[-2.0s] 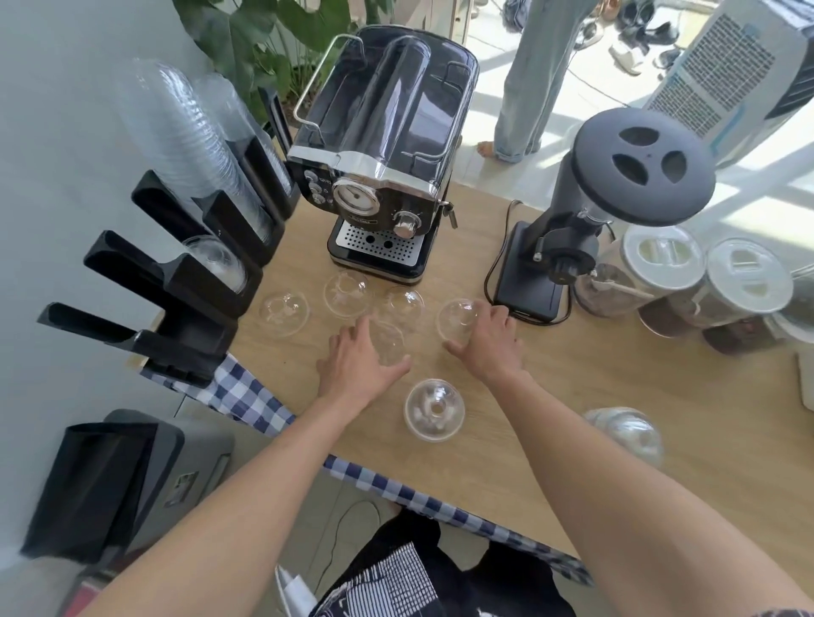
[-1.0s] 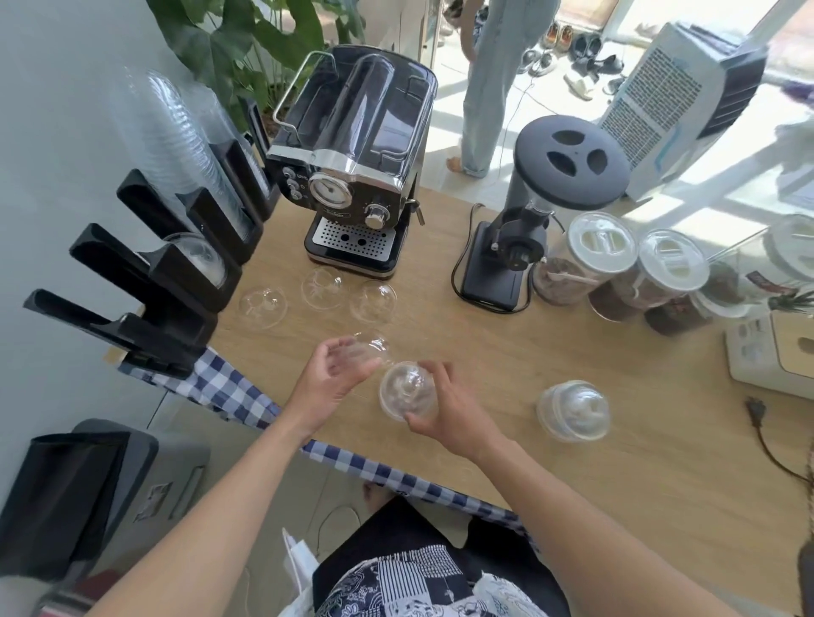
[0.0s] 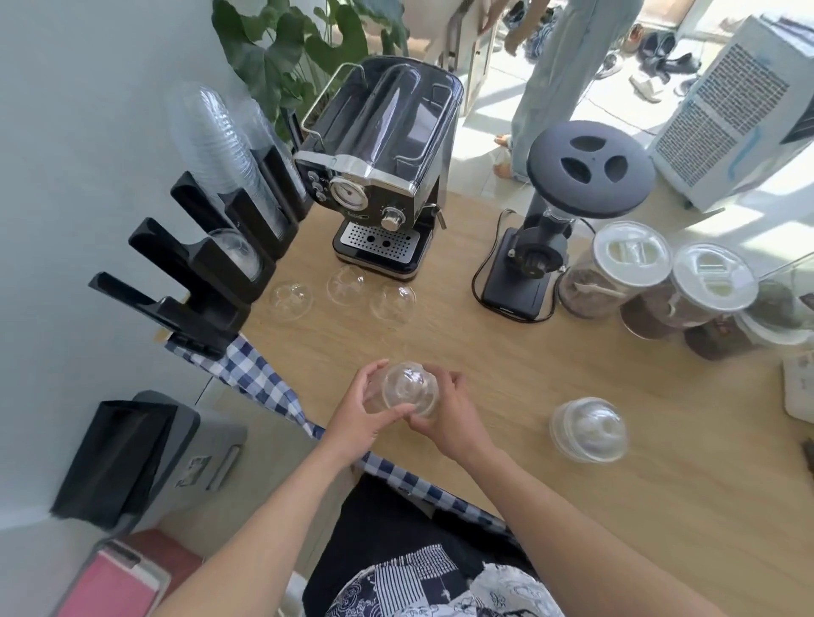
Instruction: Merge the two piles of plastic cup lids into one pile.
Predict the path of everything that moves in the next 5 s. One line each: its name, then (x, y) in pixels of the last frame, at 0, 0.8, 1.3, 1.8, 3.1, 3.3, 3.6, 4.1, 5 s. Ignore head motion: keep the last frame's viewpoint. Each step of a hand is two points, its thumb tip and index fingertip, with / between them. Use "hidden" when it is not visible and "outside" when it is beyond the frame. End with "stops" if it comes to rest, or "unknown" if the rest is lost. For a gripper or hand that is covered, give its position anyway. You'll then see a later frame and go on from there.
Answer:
stack of clear dome lids: (410, 391) (363, 351) (362, 351) (362, 351) (361, 348) (364, 351) (360, 341) (360, 333) (362, 332)
clear plastic dome lid: (291, 300) (291, 300) (290, 298) (300, 303) (355, 338) hidden hidden hidden hidden
clear plastic dome lid: (348, 286) (348, 286) (348, 286) (348, 286) (348, 286) (348, 286) (348, 286) (346, 286) (356, 324)
left hand: (421, 405)/(390, 356) (362, 367)/(353, 313) (297, 305)/(279, 273) (301, 317)/(285, 281) (344, 357)/(350, 304) (350, 363)/(358, 312) (349, 353)/(355, 300) (348, 296)/(334, 262) (344, 339)/(347, 291)
right hand: (401, 417)/(423, 367) (373, 344)/(386, 341) (373, 301)/(409, 281) (374, 312)/(412, 287) (336, 366)/(379, 322) (345, 371)/(379, 335) (346, 359)/(378, 329) (333, 346)/(379, 298) (337, 352)/(386, 309)

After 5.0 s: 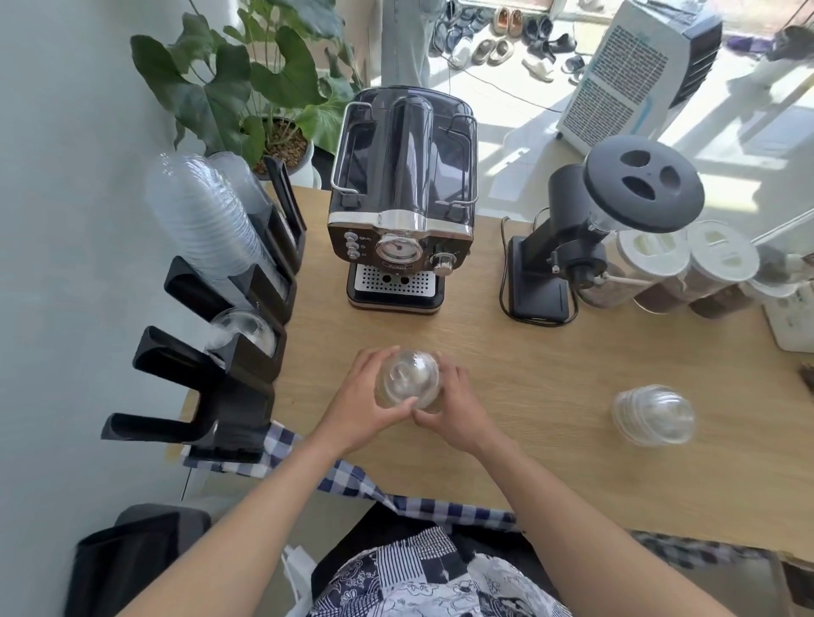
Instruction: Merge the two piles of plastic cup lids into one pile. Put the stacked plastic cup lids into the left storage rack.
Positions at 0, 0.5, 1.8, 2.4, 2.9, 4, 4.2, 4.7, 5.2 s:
stack of clear dome lids: (411, 380) (413, 382) (424, 386) (429, 386) (434, 385) (440, 422) (440, 430) (425, 444) (342, 422)
left hand: (419, 401)/(398, 346) (429, 406)/(407, 342) (435, 425)/(426, 351) (442, 426)/(429, 345) (450, 416)/(439, 349) (477, 459)/(430, 390) (481, 469)/(427, 399) (471, 489)/(411, 417) (392, 495)/(320, 400)
right hand: (405, 414)/(435, 351) (440, 396)/(446, 360) (420, 406)/(426, 383) (430, 407)/(435, 389) (437, 389)/(443, 378) (463, 404)/(452, 420) (463, 416)/(451, 427) (445, 437)/(438, 442) (358, 416)/(356, 442)

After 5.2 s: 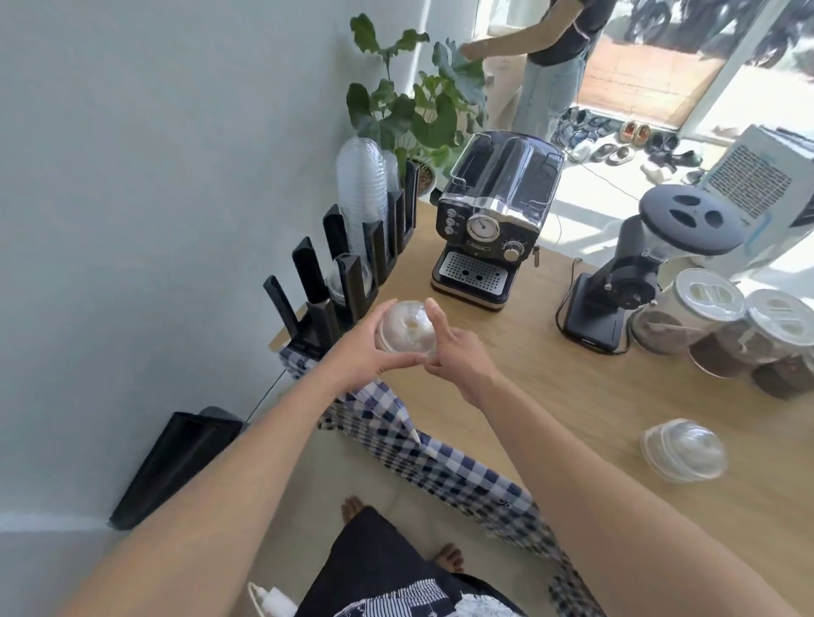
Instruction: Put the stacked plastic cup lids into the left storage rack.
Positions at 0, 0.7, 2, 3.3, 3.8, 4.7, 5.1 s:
stack of clear dome lids: (407, 329) (326, 266) (340, 308) (329, 318) stops
left hand: (432, 359)/(401, 298) (313, 282)/(307, 225) (308, 301)/(294, 273) (288, 274)/(285, 239) (400, 253)/(406, 226) (671, 403)/(634, 409) (718, 426)/(662, 440)
right hand: (426, 299)/(413, 341) (316, 215)/(336, 262) (326, 259)/(346, 299) (339, 284)/(349, 302) (447, 294)/(456, 304) (751, 431)/(732, 454) (722, 432)/(699, 452)

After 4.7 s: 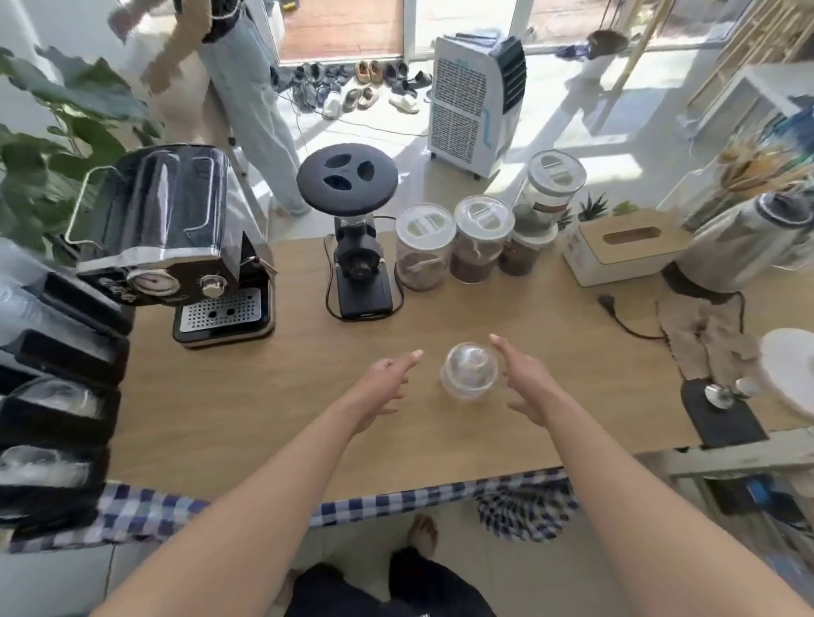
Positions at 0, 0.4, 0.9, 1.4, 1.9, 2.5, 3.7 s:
stack of clear dome lids: (469, 370) (469, 370) (455, 372) (385, 379) (224, 412) outside outside
left hand: (423, 353)/(412, 366) (470, 345)/(453, 372) (457, 352)/(440, 367) (376, 365)/(370, 376) (187, 402)/(199, 406) outside outside
right hand: (489, 338)/(496, 356) (480, 345)/(479, 366) (465, 349)/(461, 369) (386, 352)/(392, 376) (200, 389)/(245, 401) outside outside/(27, 456)

